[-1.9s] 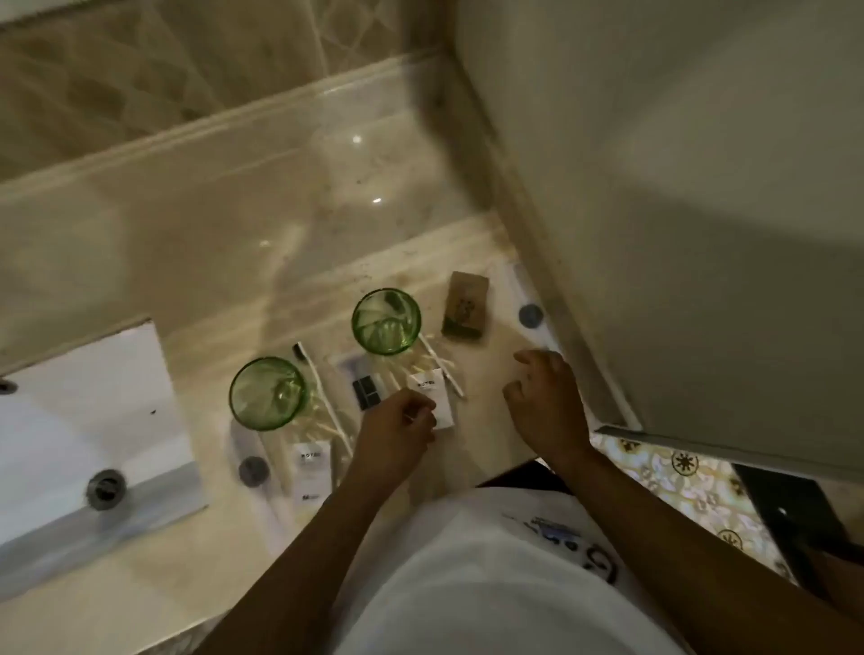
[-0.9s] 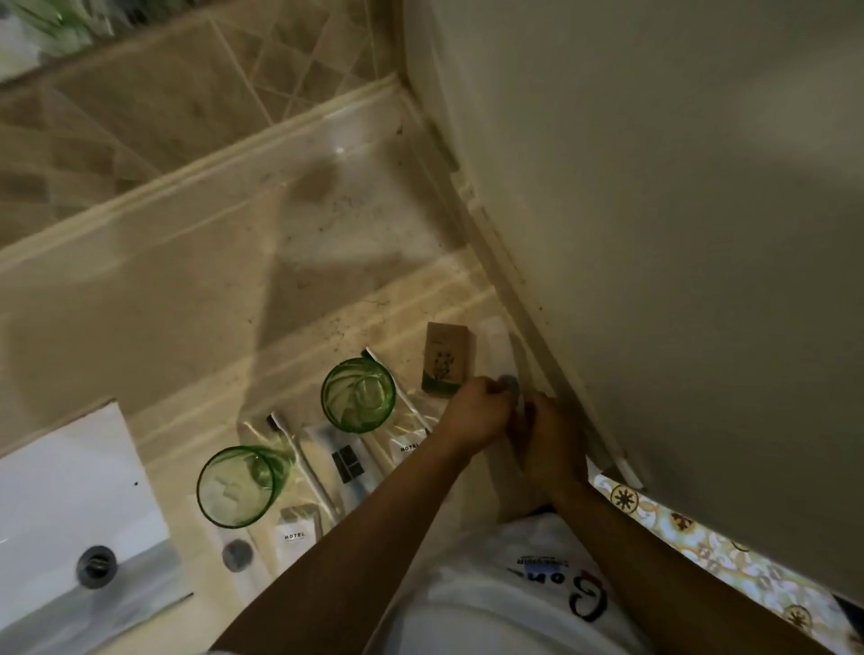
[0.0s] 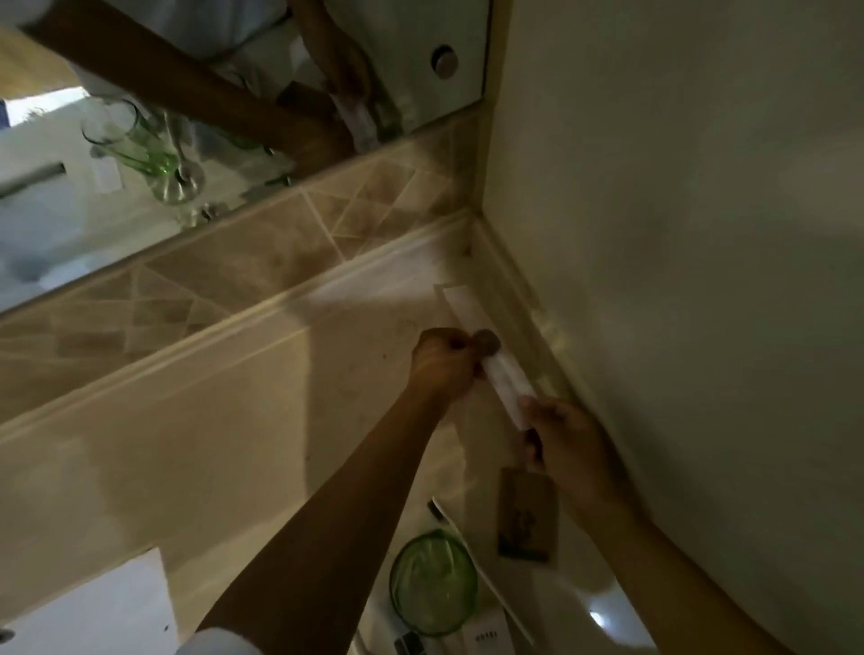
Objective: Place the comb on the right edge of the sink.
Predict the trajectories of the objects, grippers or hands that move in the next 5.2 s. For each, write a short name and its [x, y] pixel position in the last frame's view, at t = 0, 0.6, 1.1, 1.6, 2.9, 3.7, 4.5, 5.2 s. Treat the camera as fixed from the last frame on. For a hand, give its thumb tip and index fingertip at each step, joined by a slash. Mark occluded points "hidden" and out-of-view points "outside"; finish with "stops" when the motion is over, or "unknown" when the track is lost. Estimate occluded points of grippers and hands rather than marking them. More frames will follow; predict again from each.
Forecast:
comb in white sleeve with round logo: [491, 357] [489, 332] [494, 320] stops
comb in white sleeve with round logo: hidden hidden hidden hidden outside outside [360, 521] [447, 340]
left hand: [493, 330]/[485, 361] [464, 335]/[469, 312] [474, 335]/[476, 302] [474, 334]/[470, 297] outside outside [351, 497]/[362, 541] [445, 317]/[428, 344]
right hand: [525, 401]/[517, 418] [479, 404]/[492, 369] [478, 404]/[498, 362] [477, 405]/[497, 358] outside outside [423, 572]/[415, 588] [484, 370]/[481, 369]

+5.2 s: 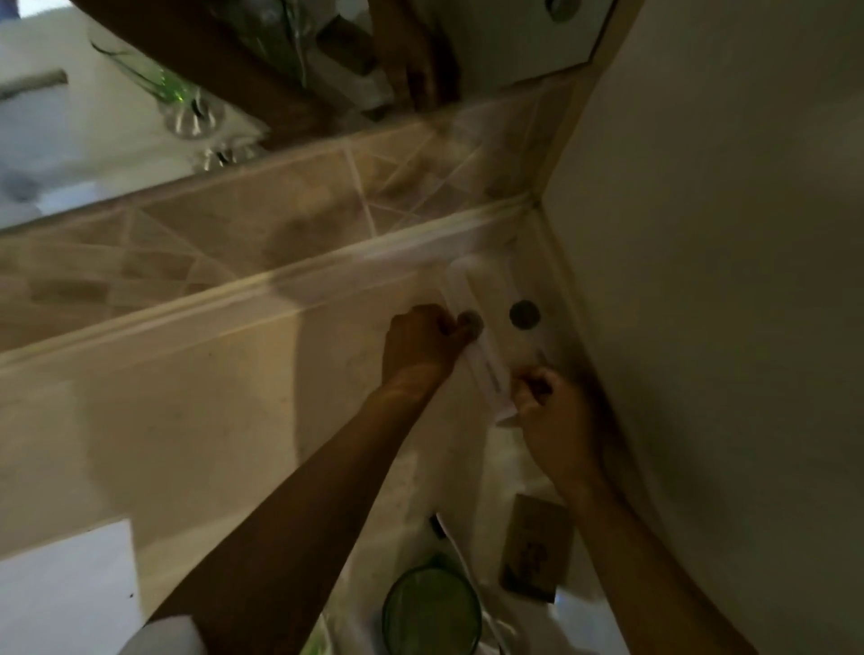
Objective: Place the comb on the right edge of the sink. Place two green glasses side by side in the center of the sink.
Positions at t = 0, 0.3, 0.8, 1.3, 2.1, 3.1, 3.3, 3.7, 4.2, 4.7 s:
green glass: [432, 609] [432, 609] [432, 609] [432, 609] [432, 609] [426, 592] [405, 541] [414, 423] [396, 384] [232, 399]
left hand: [478, 316]/[453, 342] [464, 342]/[458, 328] [464, 353]/[467, 312] [465, 359]/[465, 313] [351, 576]/[368, 576] [394, 624]/[384, 592] [384, 572]/[356, 543] [368, 462]/[360, 430] [365, 431]/[352, 391] [218, 475]/[186, 423]
right hand: [513, 382]/[510, 380] [505, 399]/[507, 383] [477, 425]/[487, 385] [479, 423]/[486, 383] [511, 552]/[480, 532] [444, 649]/[450, 563] [431, 596]/[434, 520] [425, 476]/[442, 401] [406, 432]/[421, 370] [257, 443]/[256, 378]

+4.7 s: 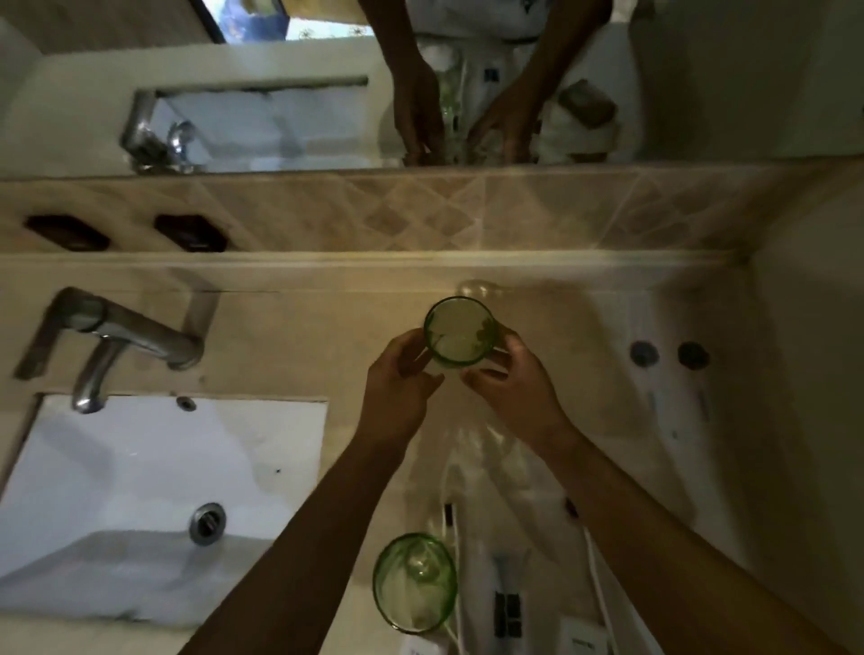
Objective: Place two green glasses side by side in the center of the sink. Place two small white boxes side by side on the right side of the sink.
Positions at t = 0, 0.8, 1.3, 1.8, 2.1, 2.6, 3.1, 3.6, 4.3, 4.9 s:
green glass: [459, 332] [408, 293] stops
small white hotel box: [583, 639] [583, 639] [583, 639] [583, 639] [583, 639] [583, 639] [570, 651] [575, 600] [579, 324] [578, 311]
left hand: [433, 383]/[433, 336] [395, 342]/[382, 294] [388, 344]/[377, 315] [335, 548]/[347, 556] outside outside/[508, 616] outside/[563, 635] [566, 627]/[566, 579] [569, 331]/[568, 312] [569, 320]/[561, 300]
right hand: [462, 373]/[476, 324] [423, 332]/[427, 281] [433, 337]/[449, 292] [550, 546]/[541, 533] [552, 647]/[548, 614] [567, 634]/[567, 598] outside/[600, 637] [600, 632]/[622, 587] [591, 347]/[597, 318] [581, 331]/[591, 305]

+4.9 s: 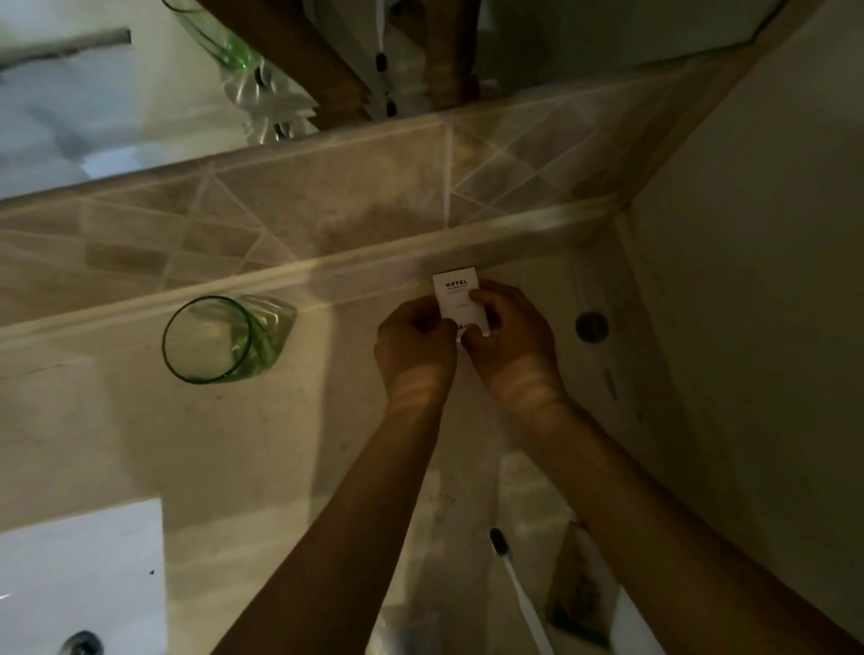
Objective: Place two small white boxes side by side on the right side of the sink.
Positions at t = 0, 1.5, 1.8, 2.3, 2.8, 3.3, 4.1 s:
small white hotel box: hidden outside outside [463, 540] [415, 375] [418, 367] [420, 314]
left hand: [445, 321]/[433, 296] outside outside [470, 607]/[453, 539] [411, 407]/[395, 370] [418, 418]/[404, 369] [419, 350]/[412, 321]
right hand: [465, 329]/[471, 292] outside outside [490, 559]/[485, 517] [431, 402]/[428, 379] [468, 372]/[465, 326] [475, 338]/[459, 315]

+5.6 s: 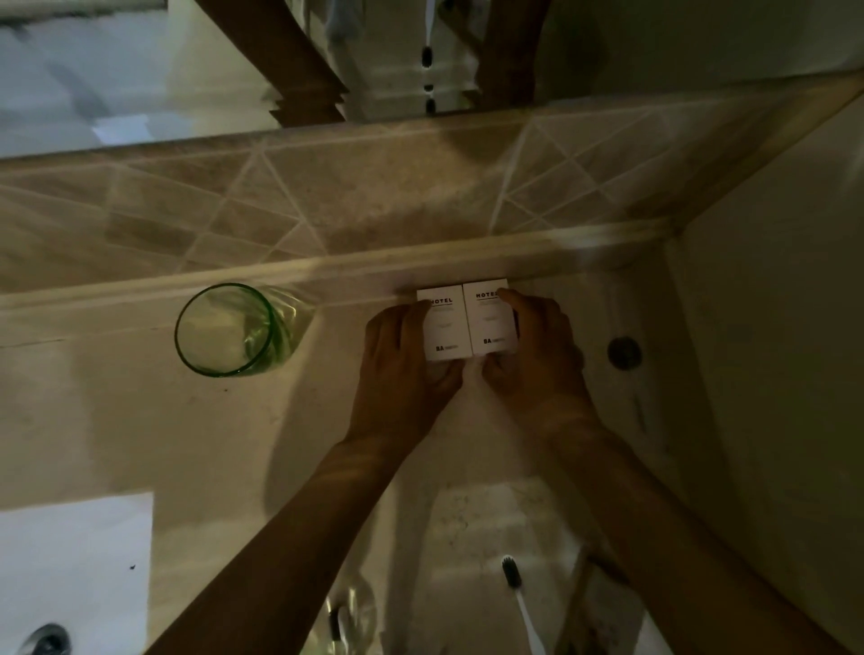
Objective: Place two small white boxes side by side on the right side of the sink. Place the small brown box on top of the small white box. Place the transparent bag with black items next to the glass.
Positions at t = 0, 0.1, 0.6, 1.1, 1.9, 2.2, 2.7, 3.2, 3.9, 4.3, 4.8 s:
small brown box: [598, 608] [598, 608] [598, 608] [598, 608] [610, 606] [540, 528] [490, 365] [466, 310] [469, 302] stops
left hand: [461, 360]/[420, 307] [462, 358]/[421, 307] [448, 383]/[408, 315] [533, 614]/[543, 587] [566, 637]/[567, 594] [486, 529]/[475, 515] [444, 399]/[442, 357] [423, 335]/[423, 306] [424, 324]/[423, 297] [401, 366]/[409, 344] outside
right hand: [490, 357]/[505, 288] [490, 357]/[506, 288] [495, 382]/[520, 304] [623, 598]/[652, 555] [667, 616]/[669, 594] [593, 553]/[602, 535] [530, 380]/[544, 359] [513, 326]/[511, 303] [515, 328]/[514, 296] [534, 376]/[535, 344] outside

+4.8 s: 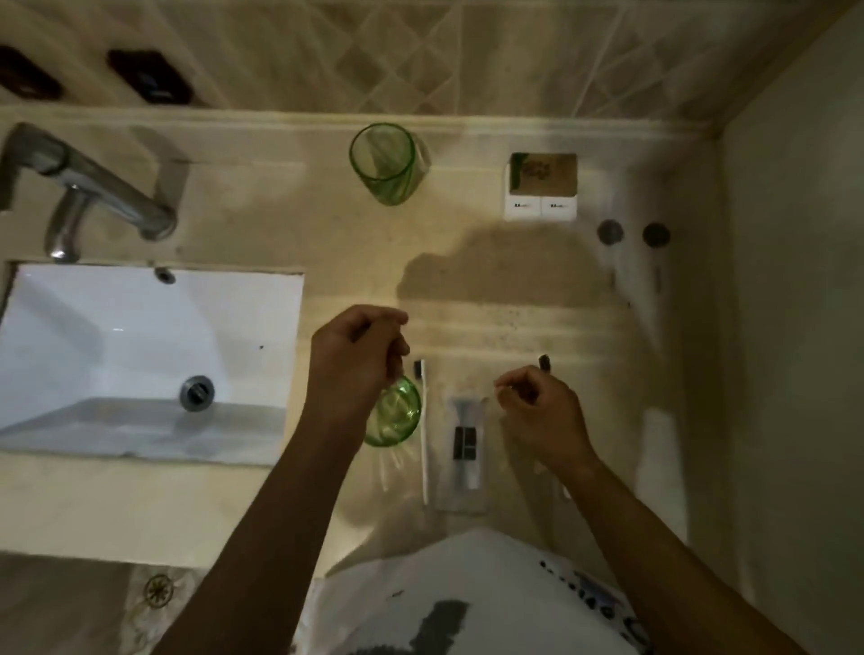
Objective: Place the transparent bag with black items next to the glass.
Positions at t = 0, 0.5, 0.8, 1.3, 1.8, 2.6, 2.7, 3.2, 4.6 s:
transparent bag with black items: [464, 447] [464, 447] [469, 469] [481, 460] [477, 369] [455, 257] [455, 257] [457, 244] [455, 200]
left hand: [392, 336]/[410, 334] [438, 485]/[441, 454] [454, 490]/[451, 465] [473, 469]/[474, 465] [465, 371]/[459, 350] [444, 268]/[436, 251] [435, 268]/[429, 247] [436, 278]/[441, 261] [363, 299]/[374, 290]
right hand: [504, 394]/[497, 390] [479, 460]/[489, 431] [472, 471]/[472, 466] [491, 459]/[481, 453] [482, 394]/[476, 388] [460, 268]/[473, 265] [464, 270]/[485, 255] [464, 281]/[471, 246] [472, 319]/[466, 299]

